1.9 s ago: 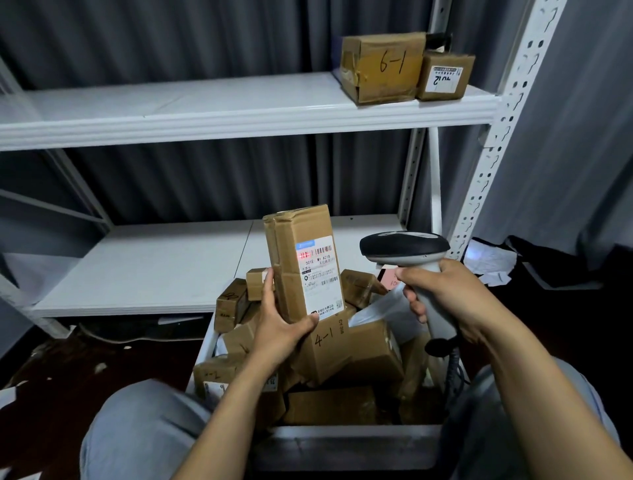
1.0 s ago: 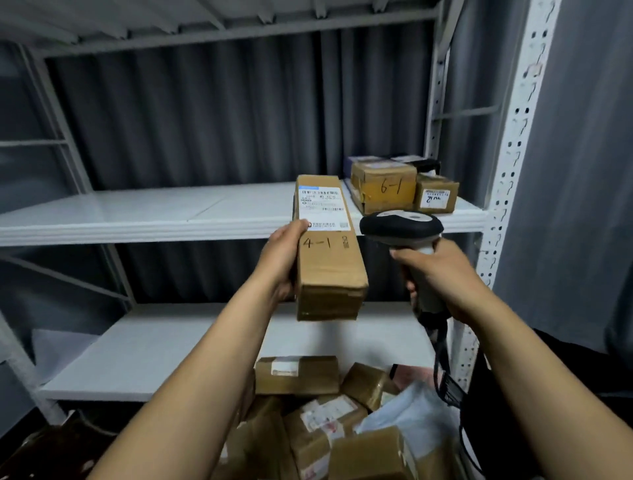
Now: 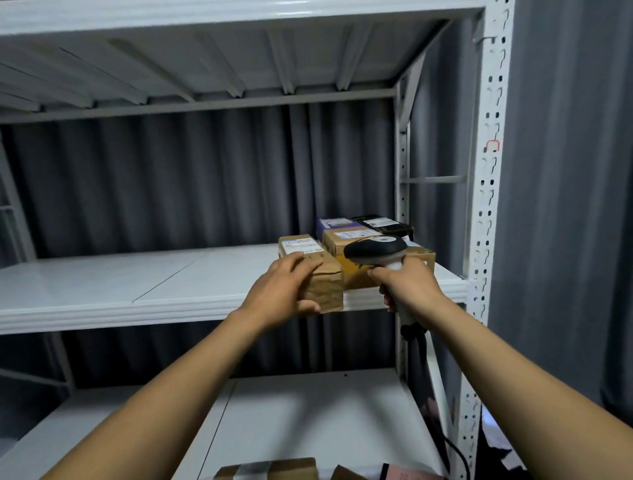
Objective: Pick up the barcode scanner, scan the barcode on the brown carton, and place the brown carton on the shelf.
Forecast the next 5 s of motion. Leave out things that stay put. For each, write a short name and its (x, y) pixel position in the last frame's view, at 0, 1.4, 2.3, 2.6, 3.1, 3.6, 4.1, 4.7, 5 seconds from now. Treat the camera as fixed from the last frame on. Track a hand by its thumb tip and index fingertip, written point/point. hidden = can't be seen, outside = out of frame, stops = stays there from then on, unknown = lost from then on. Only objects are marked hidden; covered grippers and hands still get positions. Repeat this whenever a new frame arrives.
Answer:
black and gray barcode scanner: (382, 257) (354, 321) (306, 436) (307, 434) (348, 422) (415, 452) (420, 455) (364, 475) (376, 474)
long brown carton marked 4-1: (311, 269) (307, 244) stops
long brown carton with 3009 end label: (267, 470) (267, 470) outside outside (282, 454) outside outside (244, 459) (242, 469)
left hand: (319, 305)/(319, 256) (284, 326)/(289, 303) outside/(240, 451) outside/(242, 472) outside/(243, 454) outside outside/(241, 473) outside/(183, 472) outside/(184, 473)
right hand: (369, 268)/(375, 274) (346, 337)/(355, 345) (299, 447)/(305, 453) (301, 446)/(307, 456) (333, 431)/(338, 422) (391, 453)/(393, 442) (397, 454)/(399, 445) outside outside

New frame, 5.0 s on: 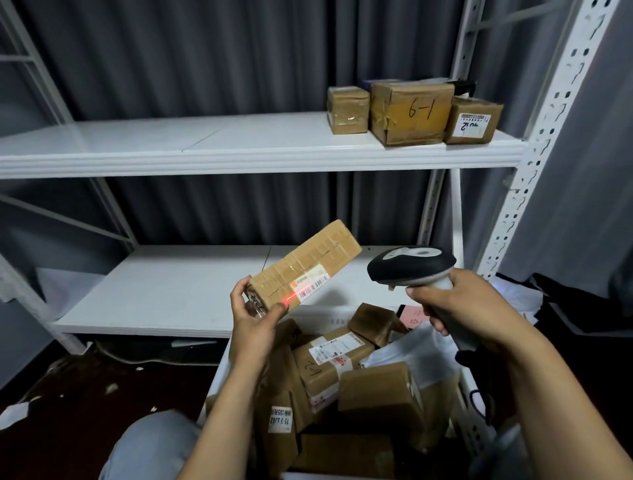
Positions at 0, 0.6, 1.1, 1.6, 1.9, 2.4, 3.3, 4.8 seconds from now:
black and gray barcode scanner: (417, 275) (418, 268) (436, 169) (460, 125) (458, 123) (442, 111) (455, 227) (458, 324)
long brown carton with 3009 end label: (304, 269) (313, 259) (312, 181) (340, 132) (358, 129) (360, 123) (352, 124) (352, 124)
brown carton marked 3-3: (380, 396) (380, 396) (380, 396) (380, 396) (380, 396) (380, 396) (380, 396) (396, 348)
left hand: (287, 302)/(255, 273) (293, 296)/(262, 273) (282, 198)/(261, 208) (332, 110)/(308, 143) (354, 127)/(336, 138) (359, 128)/(354, 107) (362, 264)/(356, 241) (398, 366)/(378, 312)
right hand: (405, 289)/(417, 299) (407, 282)/(420, 290) (413, 180)/(420, 190) (437, 135)/(442, 145) (440, 133)/(443, 146) (429, 127)/(435, 136) (443, 242)/(454, 245) (448, 327)/(442, 326)

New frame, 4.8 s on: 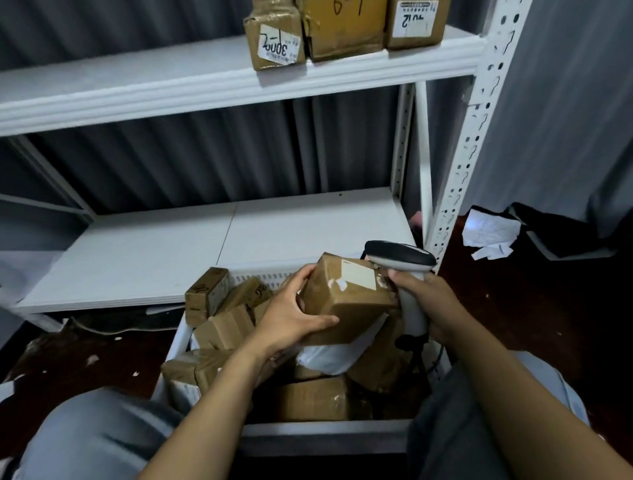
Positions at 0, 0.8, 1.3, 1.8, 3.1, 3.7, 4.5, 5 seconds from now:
black and gray barcode scanner: (401, 267) (384, 274) (393, 273) (394, 271) outside (280, 7) (236, 187) (253, 304)
brown carton marked 3-3: (346, 297) (334, 284) (286, 285) (291, 287) (223, 50) (229, 47) (232, 34) (232, 34)
taped brown carton with red-cornered label: (193, 378) (193, 378) (193, 378) (193, 378) (193, 378) (193, 378) (193, 378) (172, 407)
left hand: (336, 318)/(317, 263) (319, 304)/(298, 269) (298, 320)/(255, 269) (299, 323)/(260, 269) outside/(185, 31) (227, 82)/(213, 40) (208, 262)/(198, 236) (215, 395)/(229, 344)
right hand: (389, 272)/(383, 271) (368, 284)/(368, 295) (380, 281)/(389, 304) (381, 282)/(390, 302) (283, 25)/(294, 37) (279, 32)/(290, 38) (234, 208)/(244, 208) (251, 320)/(264, 325)

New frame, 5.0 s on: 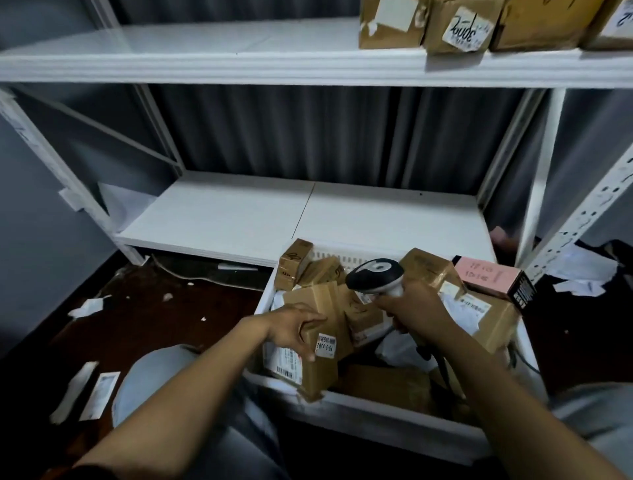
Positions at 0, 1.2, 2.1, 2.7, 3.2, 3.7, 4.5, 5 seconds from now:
black and gray barcode scanner: (378, 282) (431, 263) (440, 252) (445, 226) (479, 78) outside outside (504, 7)
taped brown carton with red-cornered label: (300, 356) (365, 294) (331, 274) (339, 251) (374, 82) outside outside outside
left hand: (314, 357)/(323, 314) (360, 278)/(326, 248) (326, 287)/(290, 241) (323, 257)/(292, 223) (333, 61)/(332, 75) outside (389, 21)/outside (375, 42)/outside
right hand: (375, 297)/(386, 304) (414, 267)/(405, 265) (424, 261)/(432, 281) (427, 236)/(437, 257) (449, 95)/(452, 93) outside (481, 20)/(486, 34) (486, 29)/(493, 43)

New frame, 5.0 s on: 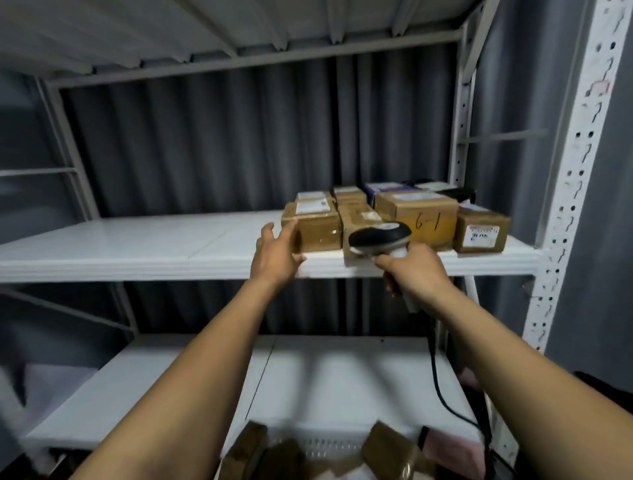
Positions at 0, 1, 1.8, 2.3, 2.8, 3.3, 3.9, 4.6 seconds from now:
black and gray barcode scanner: (383, 243) (335, 479) (370, 477) (367, 462) (377, 456) (372, 468) (375, 464) (337, 310)
smooth brown carton with red-cornered label: hidden outside outside outside outside outside outside (240, 307)
left hand: (300, 253)/(293, 218) outside outside/(259, 477) outside/(272, 452) (258, 473)/(236, 444) (247, 454)/(246, 421) (244, 453)/(248, 421) (205, 285)/(207, 289)
right hand: (375, 256)/(382, 265) outside outside (350, 474)/outside outside outside/(379, 479) outside/(381, 475) (324, 328)/(335, 344)

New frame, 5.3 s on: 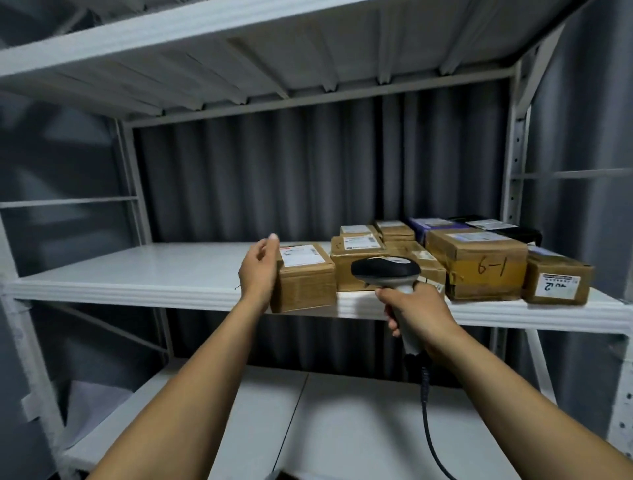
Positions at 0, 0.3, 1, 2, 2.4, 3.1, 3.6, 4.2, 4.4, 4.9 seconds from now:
black and gray barcode scanner: (389, 277) (385, 280) (380, 270) outside outside outside outside outside outside outside
smooth brown carton with red-cornered label: (302, 275) (297, 271) (309, 256) (304, 275) stops
left hand: (275, 235)/(277, 245) (294, 293)/(290, 261) (306, 274)/(306, 242) outside outside outside outside outside outside outside
right hand: (376, 288)/(382, 300) (373, 291)/(380, 302) (372, 282)/(380, 288) outside outside outside outside outside outside outside

